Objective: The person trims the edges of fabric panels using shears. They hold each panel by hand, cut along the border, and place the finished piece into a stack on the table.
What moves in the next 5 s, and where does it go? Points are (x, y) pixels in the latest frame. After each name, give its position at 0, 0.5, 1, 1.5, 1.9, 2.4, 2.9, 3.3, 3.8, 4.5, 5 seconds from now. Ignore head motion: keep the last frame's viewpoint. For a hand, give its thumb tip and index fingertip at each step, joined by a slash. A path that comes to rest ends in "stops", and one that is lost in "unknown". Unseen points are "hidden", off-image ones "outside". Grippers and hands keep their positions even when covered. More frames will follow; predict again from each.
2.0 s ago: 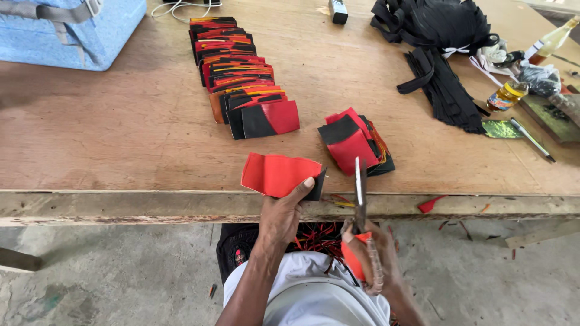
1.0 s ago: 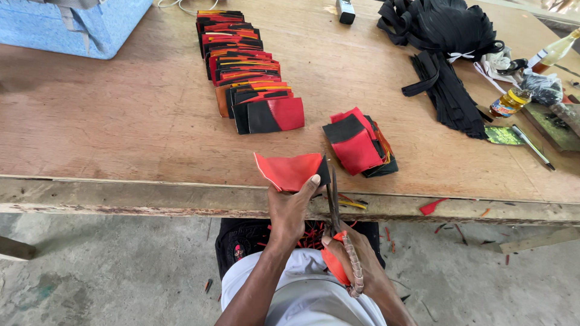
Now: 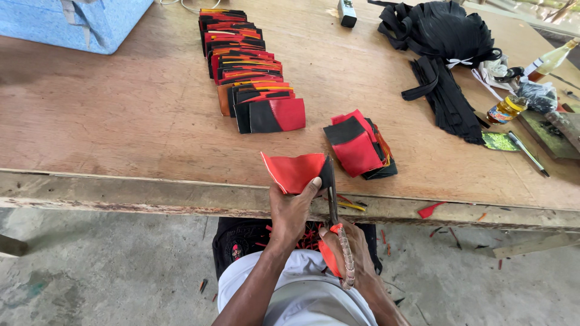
shears with orange wrapped handles: (334, 221) (335, 223) (336, 224) (343, 222) (342, 225) (343, 233) (344, 233) (343, 234) (344, 236) (337, 234) (340, 226)
orange-red fabric panel with black corner: (295, 172) (296, 173) (299, 176) (308, 177) (307, 177) (308, 166) (313, 165) (313, 167) (315, 167) (319, 161) (322, 165)
left hand: (318, 178)/(311, 170) (318, 179)/(314, 172) (323, 182)/(315, 175) (332, 187)/(327, 186) (329, 186)/(322, 179) (328, 190)/(324, 183) (330, 193)/(323, 177) (330, 193)/(324, 175) (330, 196)/(324, 177) (326, 187)/(321, 165) (332, 197)/(324, 159)
right hand: (324, 233)/(331, 238) (326, 239)/(329, 241) (324, 234)/(332, 241) (331, 231)/(336, 236) (332, 233)/(334, 243) (332, 251)/(334, 247) (333, 245)/(340, 247) (332, 245)/(338, 249) (334, 246)/(338, 251) (326, 245)/(333, 253) (328, 233)/(332, 231)

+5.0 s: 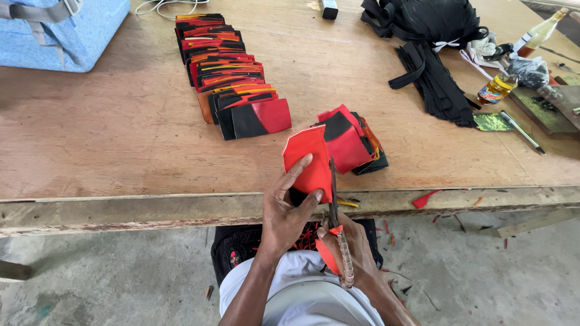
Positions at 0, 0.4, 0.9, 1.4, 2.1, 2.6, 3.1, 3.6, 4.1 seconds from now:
shears with orange wrapped handles: (333, 223) (337, 224) (333, 229) (341, 224) (336, 226) (344, 222) (334, 227) (344, 233) (339, 235)
orange-red fabric panel with black corner: (308, 164) (310, 165) (305, 177) (311, 179) (308, 184) (319, 190) (309, 184) (302, 197) (297, 193)
left hand: (320, 195)/(309, 158) (324, 196)/(312, 158) (316, 187)/(307, 157) (325, 199)/(312, 158) (321, 195)/(315, 162) (331, 201)/(322, 165) (311, 193)/(311, 166) (317, 184)/(314, 190) (315, 185)/(313, 182)
right hand: (322, 231)/(325, 229) (328, 233)/(332, 240) (323, 240)/(333, 249) (328, 231)/(325, 223) (323, 234)/(323, 235) (324, 223)/(328, 225) (326, 239)/(335, 242) (335, 253)/(339, 246) (328, 252)/(335, 244)

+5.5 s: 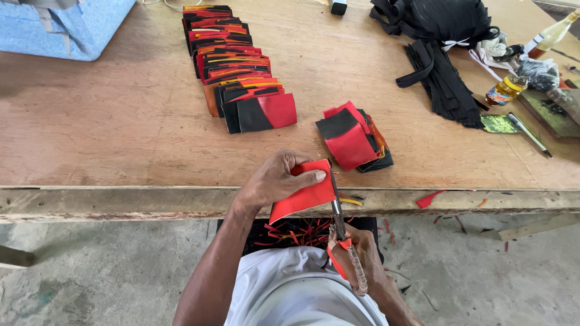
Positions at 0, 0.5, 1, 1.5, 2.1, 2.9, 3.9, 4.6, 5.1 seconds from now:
shears with orange wrapped handles: (341, 230) (344, 229) (341, 230) (367, 223) (373, 220) (367, 223) (352, 223) stops
orange-red fabric panel with black corner: (303, 191) (308, 202) (306, 202) (270, 105) (259, 114) stops
crimson and black fabric panel: (346, 139) (346, 139) (346, 139) (346, 139) (348, 137) (359, 135) (323, 147) stops
left hand: (324, 175)/(322, 181) (329, 188)/(333, 187) (326, 189)/(326, 184) (288, 126)/(299, 99) (351, 143)/(317, 131) (365, 154)/(339, 124) (344, 176)/(336, 147) (342, 176)/(335, 145) (346, 180)/(339, 148)
right hand: (330, 242)/(338, 247) (332, 239)/(339, 243) (330, 242)/(336, 251) (356, 233)/(366, 245) (359, 226)/(364, 238) (353, 228)/(361, 241) (339, 234)/(345, 233) stops

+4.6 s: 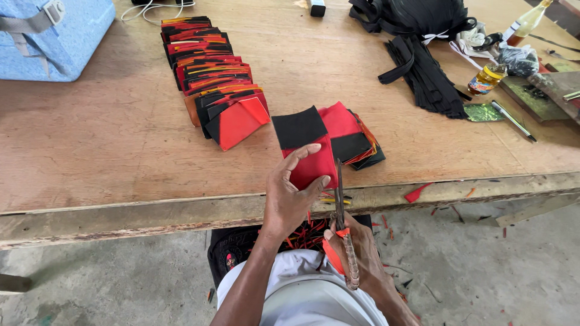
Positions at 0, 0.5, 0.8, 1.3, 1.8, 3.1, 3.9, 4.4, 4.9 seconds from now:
crimson and black fabric panel: (305, 149) (309, 150) (310, 151) (311, 151) (315, 156) (311, 177) (314, 185) (311, 194) (316, 198)
left hand: (326, 179)/(317, 148) (331, 182)/(321, 151) (331, 182)/(323, 152) (331, 183)/(320, 150) (336, 190)/(326, 152) (324, 189)/(319, 165) (325, 196)/(319, 171) (322, 192)/(317, 167) (327, 200)/(322, 171)
right hand: (326, 233)/(336, 237) (330, 237)/(337, 240) (331, 236)/(339, 243) (329, 236)/(338, 246) (330, 225)/(339, 230) (328, 234)/(335, 241) (331, 230)/(335, 235) (324, 234)/(329, 239) (328, 231)/(329, 223)

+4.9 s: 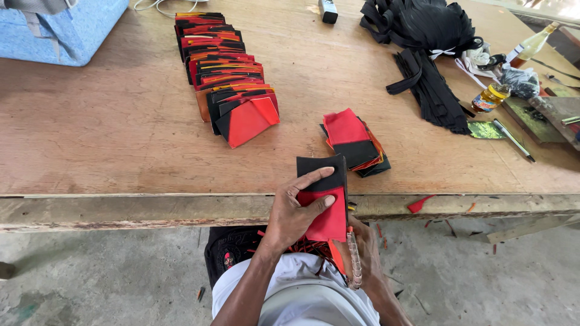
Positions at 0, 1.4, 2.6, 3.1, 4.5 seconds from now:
shears with orange wrapped handles: (349, 226) (348, 224) (341, 228) (339, 226) (332, 222)
crimson and black fabric panel: (322, 197) (323, 204) (286, 169) (287, 170) (287, 174)
left hand: (335, 200)/(331, 171) (335, 206)/(338, 177) (296, 171)/(298, 169) (297, 173)/(296, 170) (313, 181)/(306, 169)
right hand: (331, 231)/(332, 223) (336, 230)/(340, 236) (329, 239)/(332, 243) (325, 237)/(328, 240) (320, 229)/(328, 233)

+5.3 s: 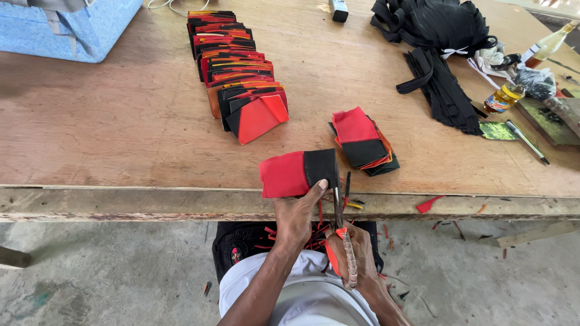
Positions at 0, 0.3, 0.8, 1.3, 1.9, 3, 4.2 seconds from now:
crimson and black fabric panel: (298, 174) (298, 173) (301, 176) (302, 178) (306, 180) (310, 165) (306, 166)
left hand: (324, 181)/(311, 167) (324, 182)/(315, 169) (326, 184)/(316, 172) (328, 186)/(321, 178) (332, 191)/(326, 183) (319, 182)/(315, 166) (320, 187)/(311, 161)
right hand: (329, 233)/(336, 245) (329, 233)/(334, 245) (329, 229)/(332, 231) (331, 229)/(336, 238) (335, 228)/(333, 227) (333, 251)/(335, 248) (327, 244)/(334, 246)

